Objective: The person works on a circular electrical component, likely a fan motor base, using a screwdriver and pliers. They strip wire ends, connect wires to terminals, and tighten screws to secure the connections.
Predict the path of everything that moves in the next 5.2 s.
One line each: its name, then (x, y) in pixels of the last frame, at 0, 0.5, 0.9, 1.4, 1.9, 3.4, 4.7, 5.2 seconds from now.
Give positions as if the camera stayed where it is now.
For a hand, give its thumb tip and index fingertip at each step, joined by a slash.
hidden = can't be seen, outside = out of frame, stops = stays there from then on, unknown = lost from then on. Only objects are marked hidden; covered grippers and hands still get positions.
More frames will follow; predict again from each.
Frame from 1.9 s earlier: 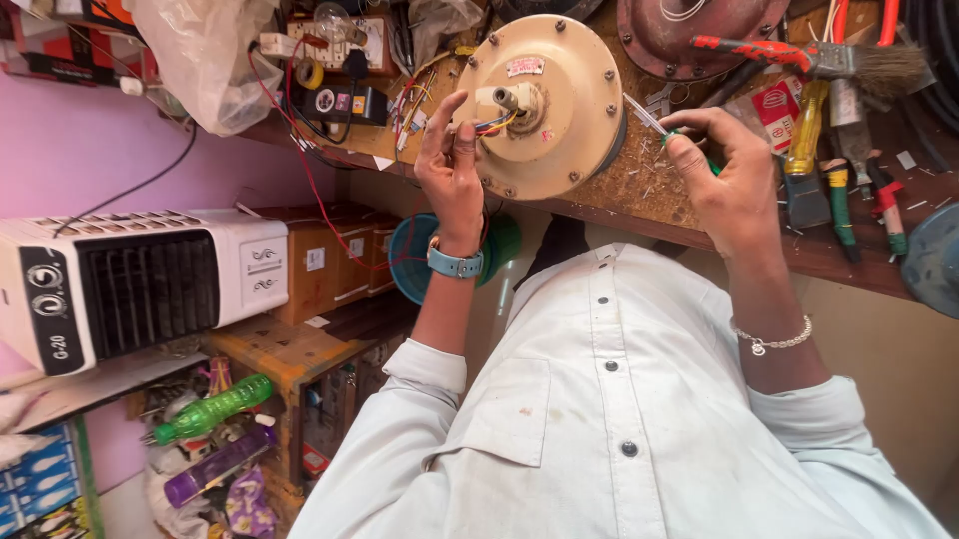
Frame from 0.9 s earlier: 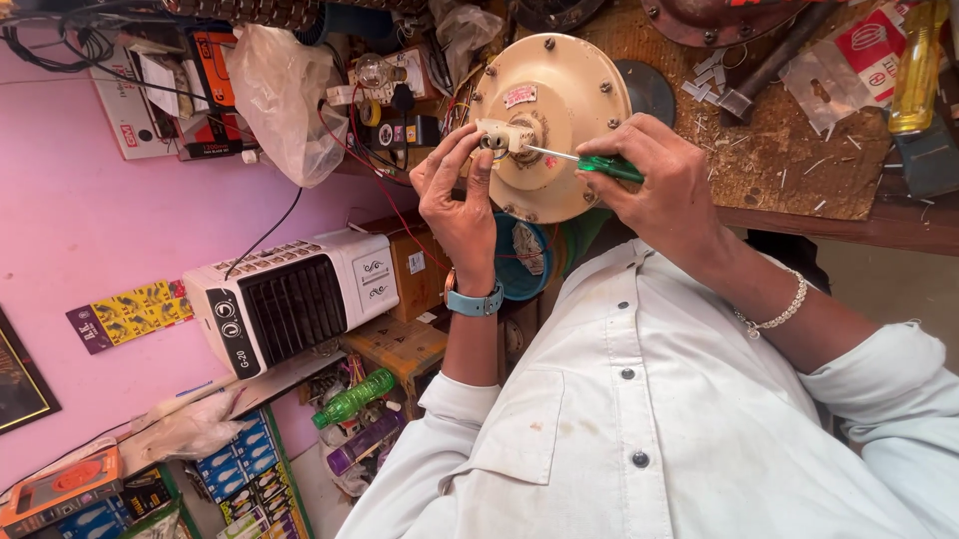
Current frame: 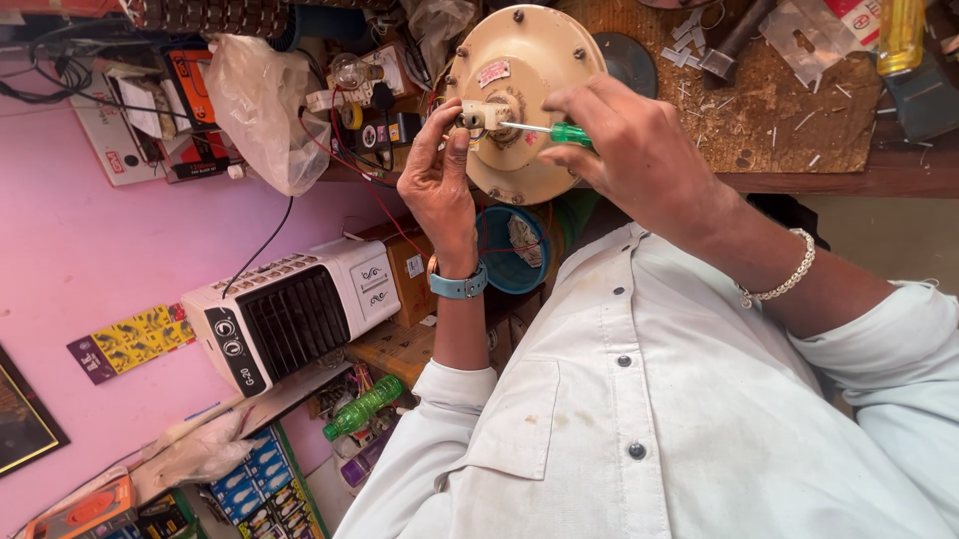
green-handled screwdriver: (557, 133) (549, 131) (543, 129) (542, 129) (545, 133) (543, 162) (509, 163) (507, 137)
beige ceiling fan motor: (524, 105) (526, 105) (515, 107) (512, 108) (510, 109) (507, 117) (488, 121) (495, 115)
left hand: (465, 132)/(450, 105) (469, 130)/(454, 104) (467, 127)/(453, 102) (471, 125)/(458, 103) (469, 127)/(460, 104) (504, 161)/(497, 151) (481, 145)/(474, 135) (426, 149)/(474, 160)
right hand: (548, 164)/(560, 115) (538, 150)/(558, 120) (529, 148)/(522, 89) (531, 165)/(526, 88) (530, 167)/(523, 96) (522, 167)/(493, 130) (485, 160)/(456, 128) (478, 146)/(472, 135)

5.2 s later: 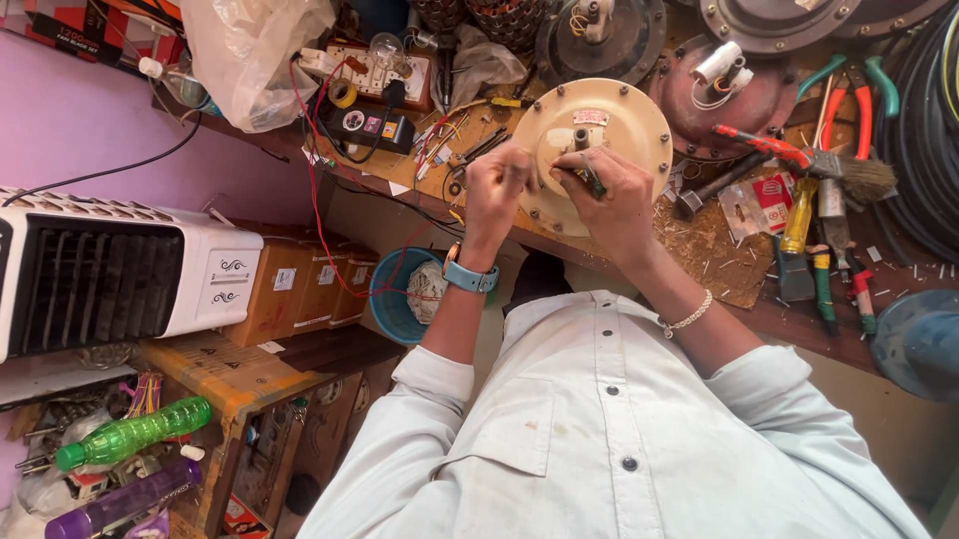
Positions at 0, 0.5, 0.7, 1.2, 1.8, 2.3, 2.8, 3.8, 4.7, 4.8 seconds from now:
green-handled screwdriver: (589, 175) (590, 179) (592, 179) (595, 182) (588, 191) (610, 189) (595, 189) (593, 188) (640, 163) (637, 165)
left hand: (524, 149)/(535, 182) (550, 151)/(538, 163) (551, 160)/(539, 165) (550, 171)/(545, 164) (560, 177)/(529, 184) (513, 167)/(530, 188) (553, 162)/(542, 169) (549, 177)/(545, 169) (584, 172)/(587, 141) (591, 175)/(584, 142)
right hand: (557, 171)/(561, 159) (552, 175)/(559, 159) (557, 169)/(567, 160) (557, 176)/(566, 166) (552, 183)/(555, 173) (566, 182)/(572, 172) (557, 184)/(560, 169) (557, 177)/(566, 169) (603, 149)/(599, 151) (602, 148)/(599, 147)

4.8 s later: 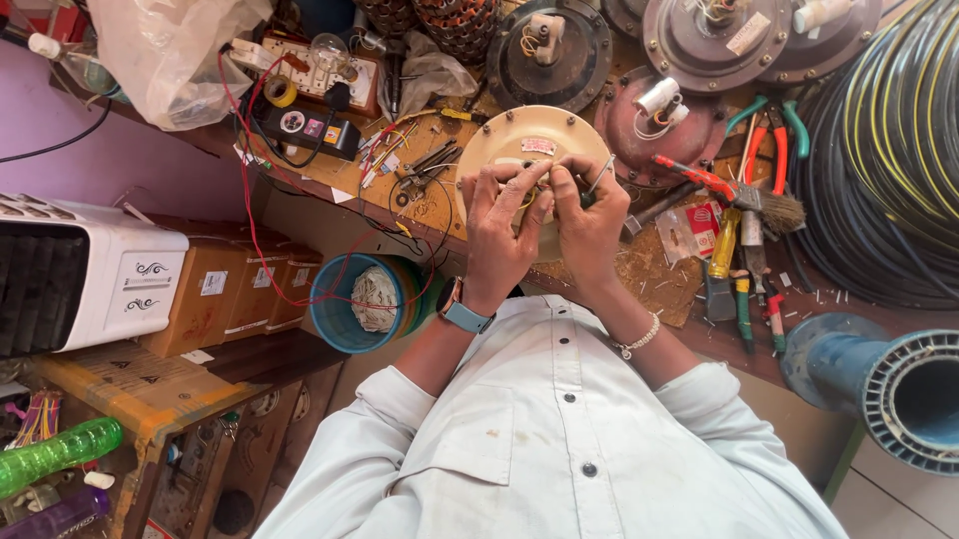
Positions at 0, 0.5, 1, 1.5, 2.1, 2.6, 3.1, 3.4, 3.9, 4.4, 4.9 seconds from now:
green-handled screwdriver: (592, 187) (589, 203) (594, 205) (588, 206) (591, 206) (608, 198) (596, 200) (590, 200) (593, 195) (661, 196) (655, 178)
beige ceiling fan motor: (535, 180) (543, 183) (544, 182) (543, 181) (543, 177) (542, 180) (544, 176) (550, 175) (553, 176) stops
left hand: (549, 194)/(544, 162) (536, 186)/(533, 169) (536, 190)/(536, 180) (541, 197)/(534, 194) (541, 196)/(536, 162) (521, 174)/(520, 151) (520, 169)/(518, 151) (521, 165)/(524, 151) (524, 164)/(527, 151) (556, 186)/(547, 137) (565, 192)/(558, 151)
right hand: (560, 168)/(557, 166) (545, 188)/(545, 177) (544, 188)/(574, 184) (544, 191)/(557, 172) (547, 187)/(561, 179) (571, 177)/(575, 170) (557, 189)/(556, 181) (553, 190)/(553, 179) (558, 177)/(555, 167) (674, 183)/(695, 172) (658, 207)/(709, 156)

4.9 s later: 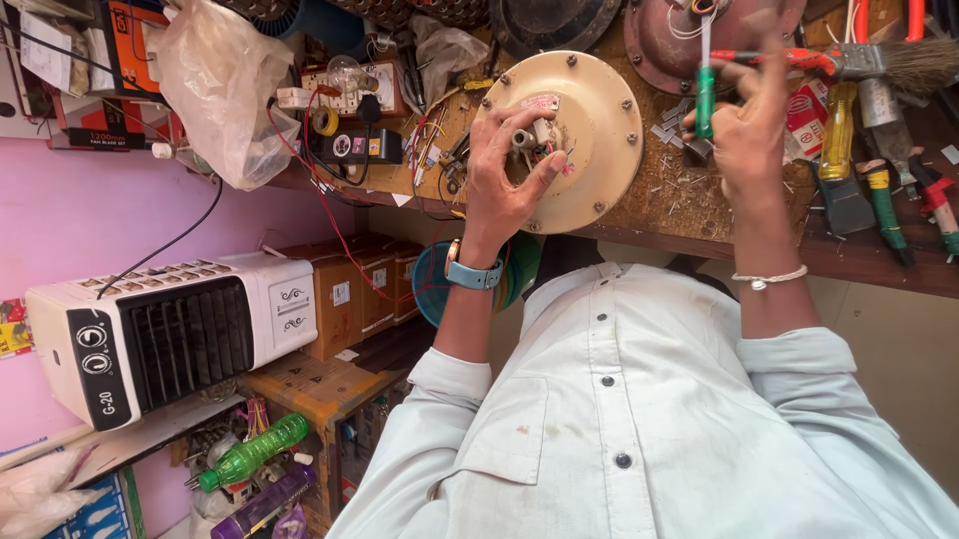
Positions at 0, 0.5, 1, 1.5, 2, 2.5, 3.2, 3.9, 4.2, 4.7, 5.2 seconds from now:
green-handled screwdriver: (704, 82) (686, 108) (704, 129) (675, 101) hidden hidden (741, 69) (648, 122) (637, 125) stops
right hand: (719, 114)/(770, 27) (695, 125)/(717, 59) (734, 101)/(746, 58) (702, 112)/(690, 99) (658, 136)/(642, 108) (685, 130)/(685, 123) (754, 69)/(771, 39) (648, 114)/(689, 88) (638, 120)/(680, 99) (625, 135)/(680, 107) (636, 141)/(676, 92)

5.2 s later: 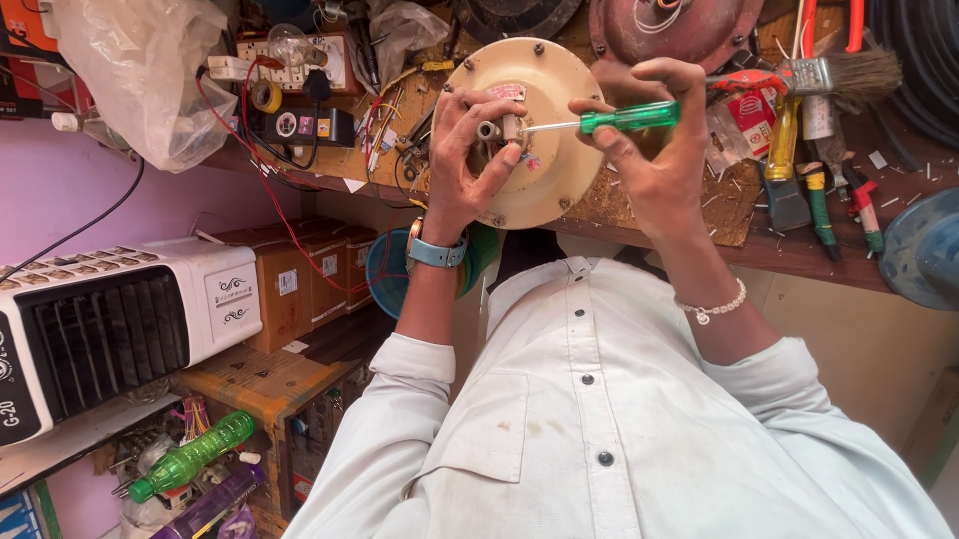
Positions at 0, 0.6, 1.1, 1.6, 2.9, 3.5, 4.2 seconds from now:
green-handled screwdriver: (604, 120) (596, 110) (582, 128) (578, 124) (573, 142) (578, 156) (592, 136)
beige ceiling fan motor: (521, 133) (517, 129) (510, 136) (510, 145) (502, 156) (508, 158) (516, 137)
right hand: (600, 135)/(641, 87) (598, 122)/(637, 51) (585, 111)/(635, 44) (582, 120)/(621, 60) (600, 122)/(628, 61) (594, 130)/(645, 43) (592, 128)/(646, 97)

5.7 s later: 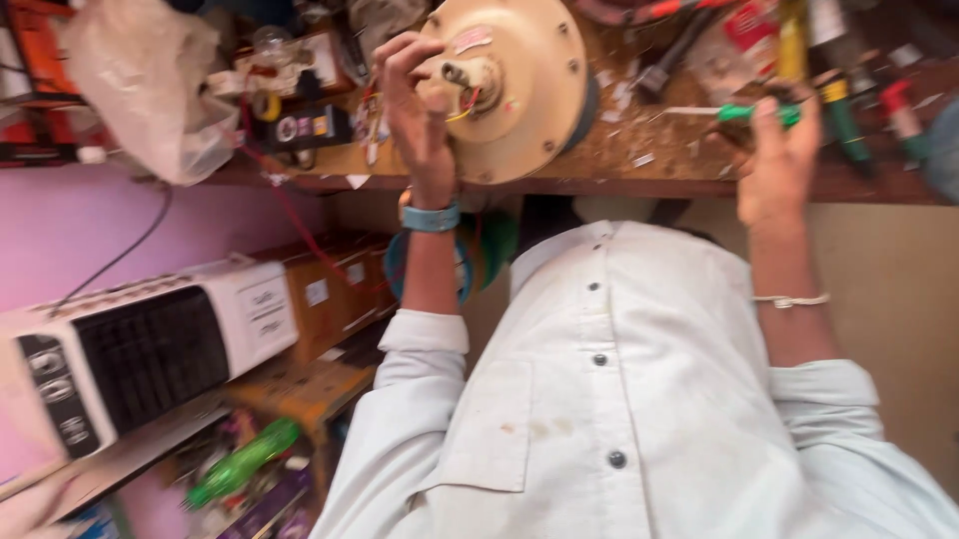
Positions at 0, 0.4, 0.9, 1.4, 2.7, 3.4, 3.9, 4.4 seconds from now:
green-handled screwdriver: (734, 114) (677, 110) (705, 88) (705, 88) (705, 88) (705, 88) (705, 88) hidden
beige ceiling fan motor: (498, 87) (478, 73) (485, 82) (513, 103) stops
white capacitor with leads: (826, 21) (826, 21) (859, 2) (952, 67) (584, 251) (608, 192) (492, 232) (400, 225)
left hand: (429, 96)/(434, 51) (412, 66)/(430, 39) (417, 83)/(435, 66) (567, 179)/(593, 182) (586, 234)/(602, 239) (608, 198)/(619, 202) (510, 234)/(513, 223) (412, 219)/(425, 213)
right hand: (762, 103)/(775, 83) (706, 91)/(778, 37) (834, 25)/outside outside (827, 139)/(829, 121) (884, 90)/(882, 76) (720, 85)/(710, 74) (684, 131)/(688, 125)

